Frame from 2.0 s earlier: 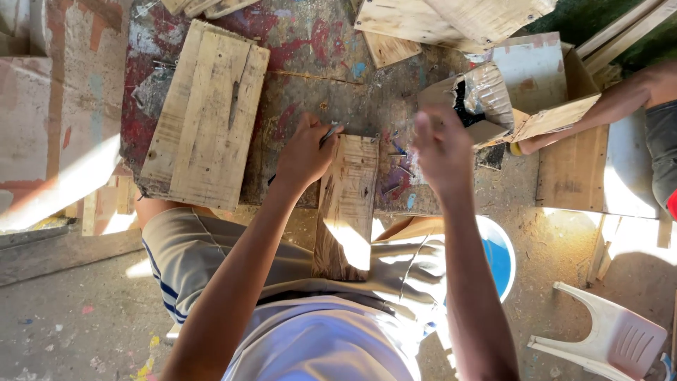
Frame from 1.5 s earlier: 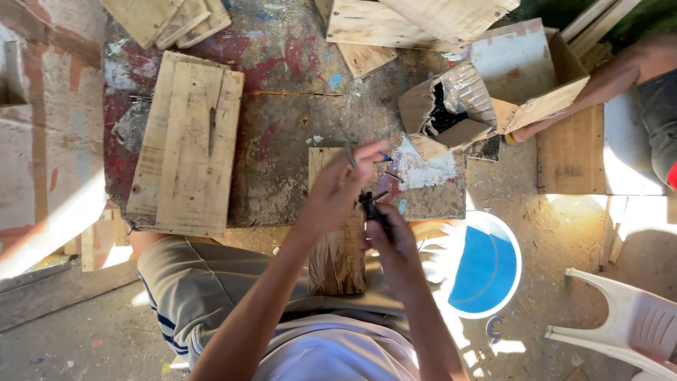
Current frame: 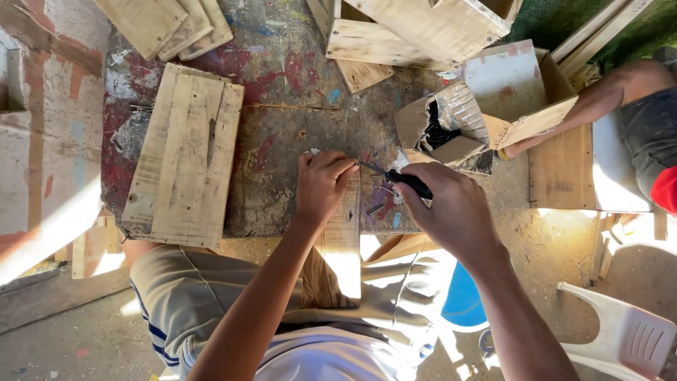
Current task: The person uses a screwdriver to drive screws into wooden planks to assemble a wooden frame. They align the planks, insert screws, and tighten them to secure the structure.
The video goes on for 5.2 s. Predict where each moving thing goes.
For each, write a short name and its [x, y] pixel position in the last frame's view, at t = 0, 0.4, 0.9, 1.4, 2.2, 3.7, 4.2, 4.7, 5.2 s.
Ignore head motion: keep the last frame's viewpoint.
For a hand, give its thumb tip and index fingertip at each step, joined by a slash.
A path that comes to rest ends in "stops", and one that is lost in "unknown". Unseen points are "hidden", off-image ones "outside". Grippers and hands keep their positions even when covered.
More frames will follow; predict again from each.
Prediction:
black-handled screwdriver: [397, 177] [393, 178] [388, 166] [380, 159] [379, 157] [382, 157] [384, 144] [367, 161] [388, 149]
right hand: [403, 184]/[398, 177] [400, 186]/[397, 177] [403, 172]/[406, 157] [391, 169]/[390, 153] [382, 165]/[380, 143] [382, 163]/[396, 148] [377, 150]/[394, 137] [383, 164]/[382, 154] [382, 160]/[385, 149]

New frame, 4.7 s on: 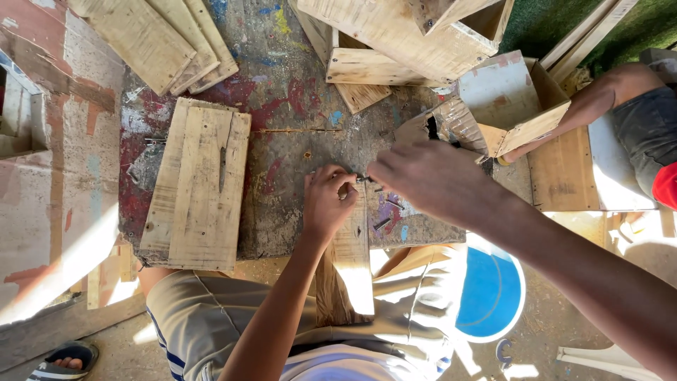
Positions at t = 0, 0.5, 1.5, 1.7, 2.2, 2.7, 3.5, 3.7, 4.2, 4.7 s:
black-handled screwdriver: [371, 178] [390, 165] [375, 178] [384, 166] [378, 171] [384, 173] [389, 169] [380, 172] [374, 176] [372, 174]
right hand: [387, 179]/[385, 170] [385, 176]/[387, 165] [389, 183]/[390, 167] [382, 168]/[401, 161] [376, 178]/[382, 163] [391, 178]/[396, 161] [406, 175]/[416, 164] [404, 169]/[405, 171] [396, 177]/[398, 179] [393, 181]/[393, 182]

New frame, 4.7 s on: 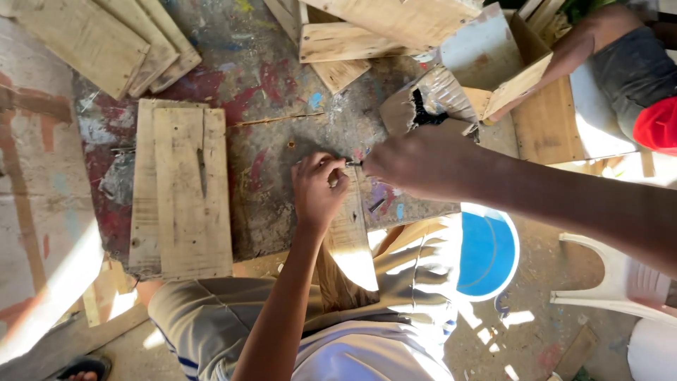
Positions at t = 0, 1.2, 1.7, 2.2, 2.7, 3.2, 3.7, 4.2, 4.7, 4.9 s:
short wooden plank with dark grain: [346, 237] [346, 238] [345, 238] [352, 245] [348, 245] [345, 243] [345, 247] [348, 252] [345, 245] [345, 245]
black-handled screwdriver: [363, 163] [380, 164] [380, 162] [465, 181] [431, 198] [383, 173] [382, 180] [323, 173] [396, 189] [388, 215]
left hand: [339, 176]/[344, 166] [341, 175]/[345, 167] [340, 176]/[345, 168] [373, 198]/[359, 182] [346, 214]/[349, 180] [325, 201]/[310, 171] [318, 202]/[306, 175] [326, 200]/[328, 198] [307, 174]/[308, 165] [311, 171]/[311, 161]
right hand: [386, 168]/[386, 168] [379, 166]/[398, 163] [384, 156]/[402, 155] [490, 179]/[494, 192] [438, 222]/[425, 208] [387, 179]/[388, 170] [361, 193]/[364, 191] [320, 194]/[324, 190] [386, 205]/[387, 211] [378, 229]/[381, 233]

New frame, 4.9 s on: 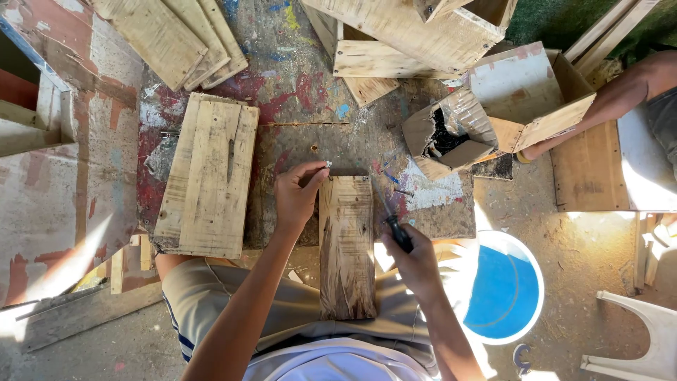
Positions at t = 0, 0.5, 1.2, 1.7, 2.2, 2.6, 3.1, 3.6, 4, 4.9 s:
black-handled screwdriver: [394, 224] [385, 223] [358, 179] [347, 174] [332, 168] [332, 173] [346, 165] [327, 162] [327, 168] [334, 169]
left hand: [324, 171]/[326, 162] [330, 179]/[333, 174] [332, 179]/[332, 178] [330, 178]/[332, 178] [333, 183]/[334, 180] [329, 187]/[333, 180] stops
right hand: [382, 237]/[385, 242] [385, 243]/[391, 234] [362, 185]/[364, 180] [347, 180]/[353, 177] [339, 172]/[329, 154] [351, 179]/[342, 164] [344, 162]/[360, 145] [312, 166]/[322, 157] [339, 173]/[326, 162] [338, 180]/[346, 159]

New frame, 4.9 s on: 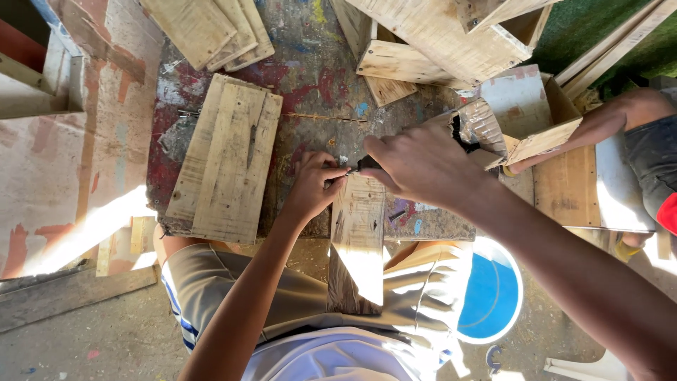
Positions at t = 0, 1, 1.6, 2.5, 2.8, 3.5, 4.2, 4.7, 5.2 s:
right hand: [371, 174]/[378, 155] [379, 174]/[372, 166] [389, 169]/[377, 162] [363, 164]/[380, 151] [369, 168]/[374, 158] [368, 156]/[372, 142] [366, 164]/[375, 162] [377, 167]/[390, 162] [386, 175]/[382, 162]

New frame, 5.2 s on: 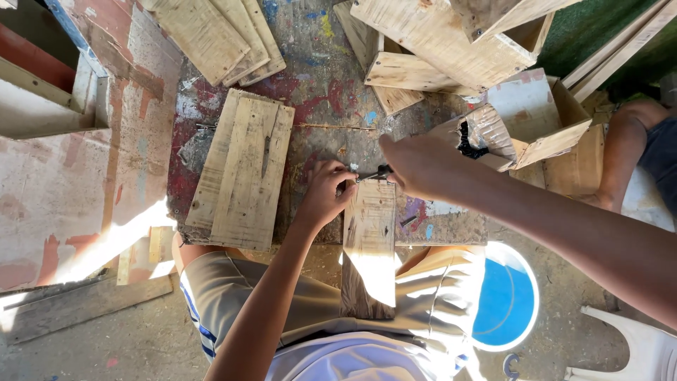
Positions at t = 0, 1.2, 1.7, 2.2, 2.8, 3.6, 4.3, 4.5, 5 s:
short wooden plank with dark grain: [369, 249] [369, 248] [370, 253] [383, 254] [406, 257] [396, 255] [389, 251] [399, 260] [418, 269]
black-handled screwdriver: [382, 171] [377, 167] [381, 177] [501, 183] [566, 232] [528, 241] [529, 209] [518, 233] [448, 283]
black screw: hidden hidden hidden [420, 207] [491, 248] [484, 256] [478, 253] [482, 251] [459, 236]
black screw: [359, 180] [357, 180] [356, 189] [383, 214] [449, 311] [453, 316] [445, 314] [429, 294] [405, 263]
left hand: [353, 185]/[355, 180] [351, 184]/[354, 181] [350, 194]/[353, 192] [375, 219]/[380, 210] [445, 336]/[448, 323] [431, 345]/[449, 328] [425, 337]/[442, 324] [423, 331]/[431, 317] [399, 267]/[384, 256]
right hand: [396, 181]/[392, 168] [390, 174]/[396, 153] [386, 181]/[377, 163] [520, 188]/[517, 174] [608, 217]/[577, 221] [485, 255]/[470, 241] [482, 202]/[495, 213] [480, 231]/[473, 200] [412, 301]/[431, 246]

